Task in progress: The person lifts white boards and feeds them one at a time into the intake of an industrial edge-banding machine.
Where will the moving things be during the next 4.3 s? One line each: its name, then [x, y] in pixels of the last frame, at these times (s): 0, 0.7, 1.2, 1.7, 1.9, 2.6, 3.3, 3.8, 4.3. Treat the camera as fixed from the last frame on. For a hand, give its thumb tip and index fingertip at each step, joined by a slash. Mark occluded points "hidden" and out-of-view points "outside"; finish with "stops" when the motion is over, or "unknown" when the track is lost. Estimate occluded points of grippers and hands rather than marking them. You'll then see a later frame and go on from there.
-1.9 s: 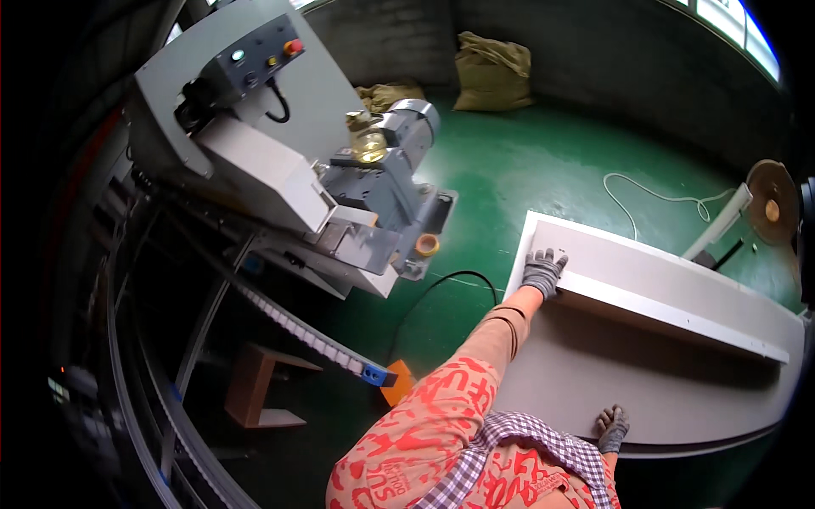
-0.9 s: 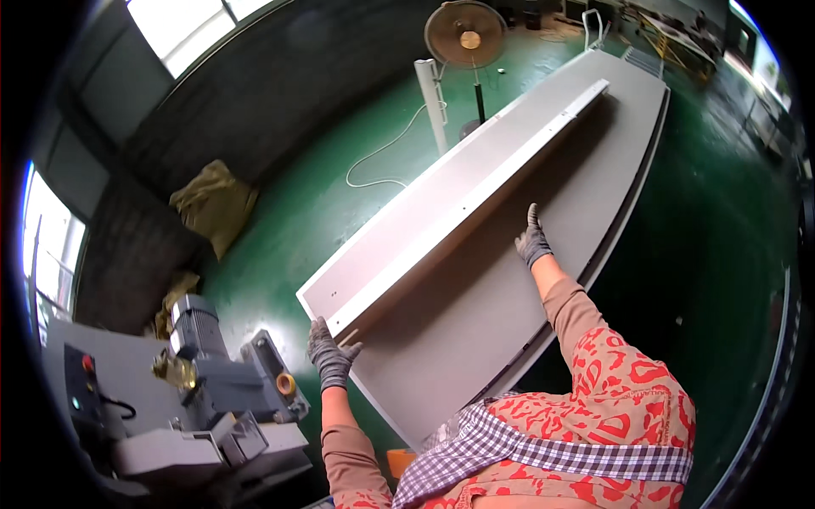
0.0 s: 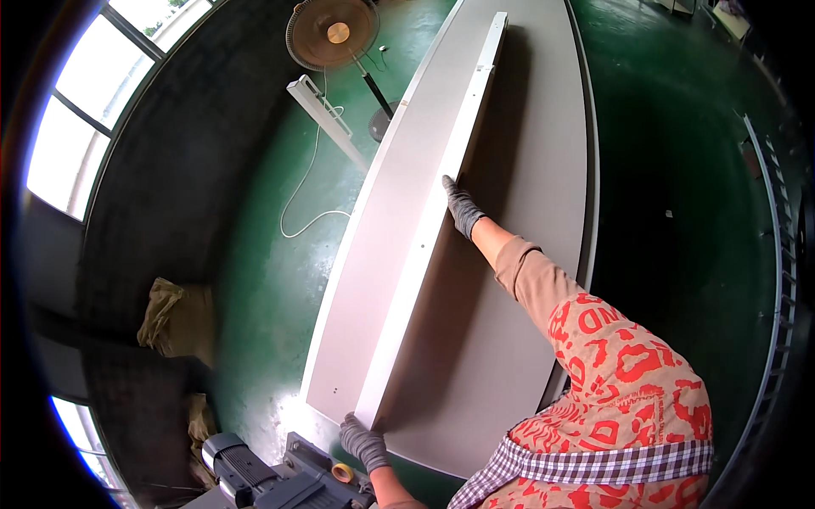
stack of long white boards: [439, 204] [414, 234] [418, 238] [421, 232] [422, 230] [419, 235] [410, 248] [403, 255] [403, 255]
left hand: [384, 424]/[352, 418] [380, 417]/[348, 414] [386, 417]/[355, 417] [386, 417]/[354, 415] [386, 417]/[354, 414] [386, 418]/[353, 410] [382, 408]/[354, 398] [416, 422]/[376, 435] [494, 452]/[468, 461]
right hand: [442, 171]/[456, 174] [425, 166]/[438, 179] [450, 158]/[435, 164] [450, 161]/[440, 174] [451, 160]/[442, 176] [452, 160]/[447, 181] [457, 195]/[459, 200] [496, 375]/[478, 362] [469, 382]/[448, 367]

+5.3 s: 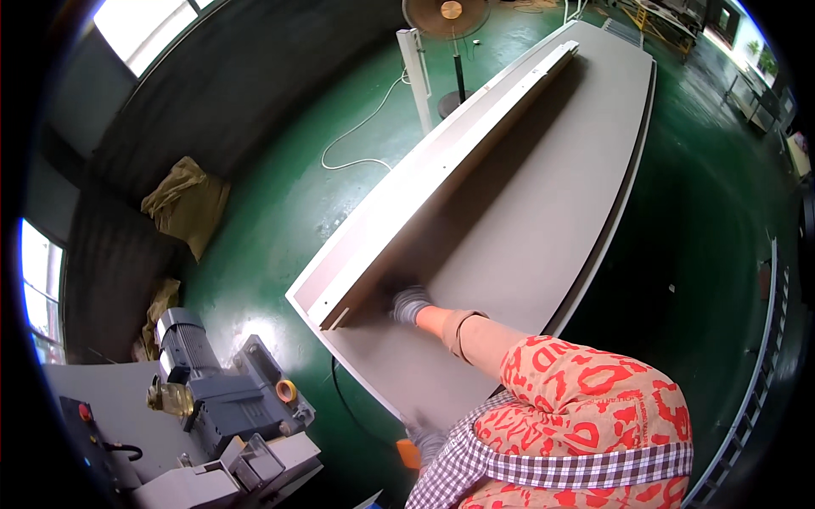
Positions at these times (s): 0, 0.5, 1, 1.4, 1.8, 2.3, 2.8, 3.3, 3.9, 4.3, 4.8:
left hand: [446, 414]/[404, 403] [460, 418]/[416, 401] [460, 408]/[410, 398] [461, 406]/[430, 394] [458, 410]/[430, 390] [459, 406]/[434, 382] [460, 399]/[435, 379] [459, 398]/[432, 380] [453, 395]/[427, 379] stops
right hand: [391, 313]/[402, 307] [404, 310]/[402, 289] [435, 324]/[423, 306] [471, 325]/[459, 309] [474, 334]/[465, 311] [465, 347]/[469, 313] [469, 344]/[467, 308] [455, 339]/[447, 305] [542, 307]/[525, 296] [468, 339]/[460, 312] [554, 265]/[549, 239]

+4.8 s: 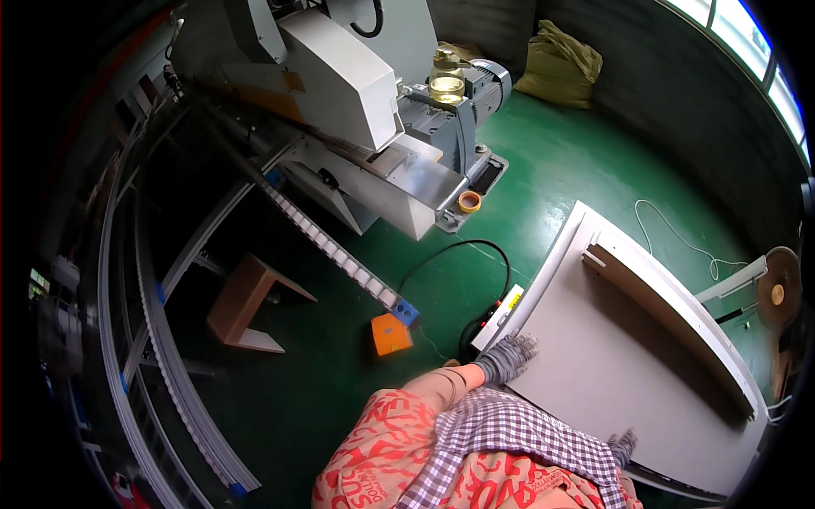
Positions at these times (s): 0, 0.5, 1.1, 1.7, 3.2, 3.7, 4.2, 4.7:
left hand: [525, 367]/[536, 348] [521, 357]/[533, 347] [521, 358]/[532, 351] [510, 358]/[521, 353] stops
right hand: [614, 436]/[633, 427] [524, 363]/[539, 342] [632, 419]/[641, 423] [535, 403]/[541, 381] [592, 412]/[615, 399] [528, 385]/[546, 362] [623, 399]/[637, 405] [546, 383]/[551, 356]

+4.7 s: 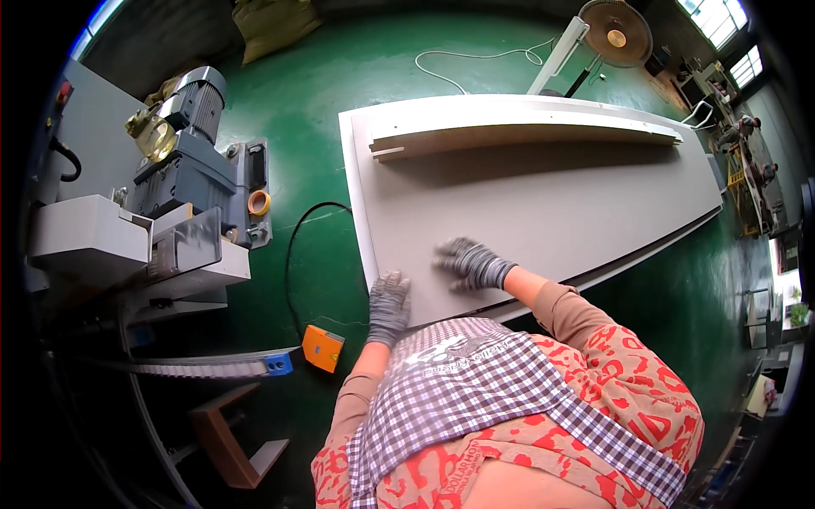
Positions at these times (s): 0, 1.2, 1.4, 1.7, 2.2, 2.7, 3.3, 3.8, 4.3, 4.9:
narrow white drilled board: hidden hidden hidden hidden hidden hidden [152, 248] [152, 248] [218, 202] [260, 193]
left hand: [406, 296]/[406, 280] [407, 296]/[407, 278] [408, 294]/[408, 278] [408, 296]/[407, 279] [408, 296]/[409, 278] [408, 295]/[407, 279] [410, 292]/[409, 278] [347, 250]/[334, 230] [246, 223]/[226, 187] [320, 185]/[310, 176]
right hand: [454, 285]/[436, 261] [486, 228]/[496, 206] [477, 240]/[477, 216] [485, 242]/[485, 220] [485, 240]/[485, 222] [481, 245]/[480, 226] [483, 233]/[494, 222] [471, 257]/[469, 235] [497, 266]/[514, 245] [414, 210]/[413, 212]

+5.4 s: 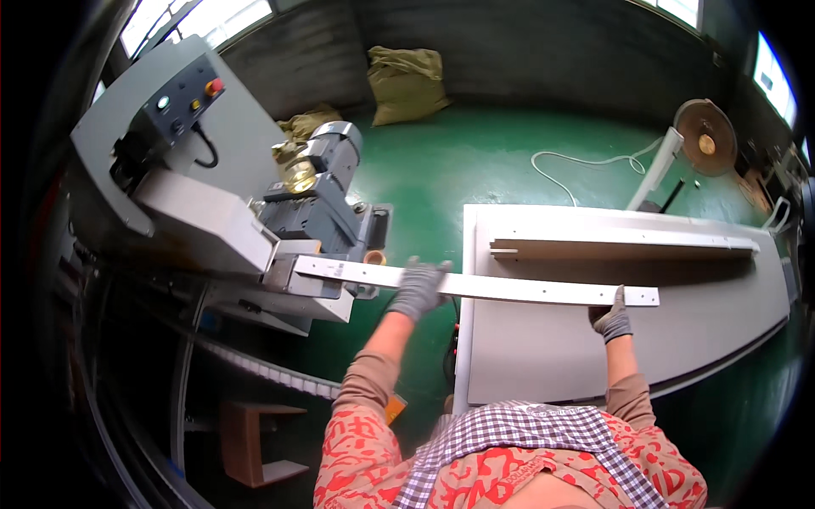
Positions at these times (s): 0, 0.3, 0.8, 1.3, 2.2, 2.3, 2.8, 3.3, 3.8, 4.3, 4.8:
narrow white drilled board: [478, 286] [546, 300] [569, 283] [596, 265] [608, 264] [611, 262] [588, 259] stops
narrow white drilled board: hidden hidden hidden hidden hidden hidden hidden hidden [286, 256] [316, 259] [357, 260]
left hand: [445, 296]/[446, 265] [450, 315]/[442, 295] [449, 321]/[439, 296] [486, 323]/[477, 298] [496, 299]/[477, 276] [494, 297]/[474, 274] [504, 302]/[493, 274] [399, 294]/[381, 274] [336, 294]/[312, 269] [346, 292]/[316, 255] [364, 268]/[367, 255]
right hand: [620, 281]/[603, 285] [584, 291]/[575, 289] [571, 286]/[564, 285] [563, 346]/[561, 339] [564, 347]/[563, 340] [564, 348]/[564, 341] [575, 348]/[573, 340] [582, 342]/[582, 333] [585, 337]/[585, 330] [588, 345]/[589, 339] [563, 357]/[561, 353]

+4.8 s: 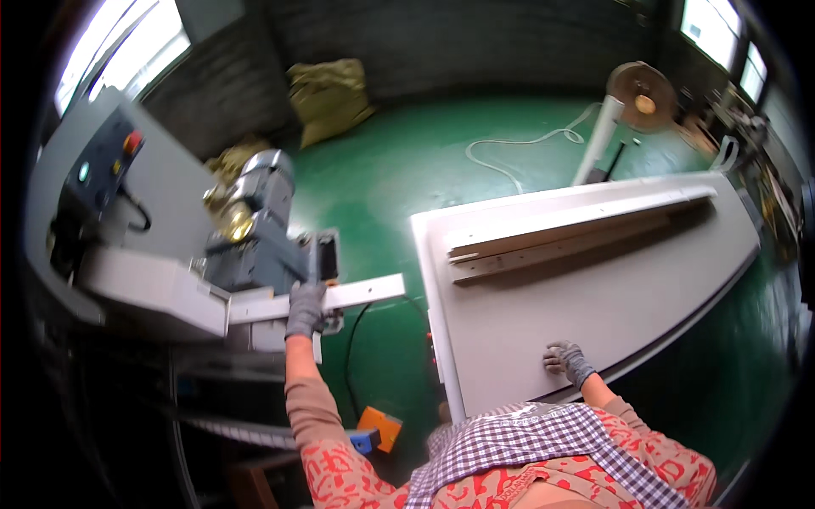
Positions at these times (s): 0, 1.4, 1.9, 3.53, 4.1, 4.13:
narrow white drilled board: [318, 299] [410, 279] [538, 293] [563, 235] stops
left hand: [327, 305]/[327, 291] [373, 314]/[356, 293] [461, 363]/[446, 325] [453, 321]/[450, 310] [424, 355]/[417, 348] [411, 359]/[405, 352]
right hand: [549, 349]/[547, 345] [619, 223]/[607, 225] [559, 272]/[547, 274] [571, 327]/[567, 325] [515, 348]/[512, 348] [514, 349]/[511, 349]

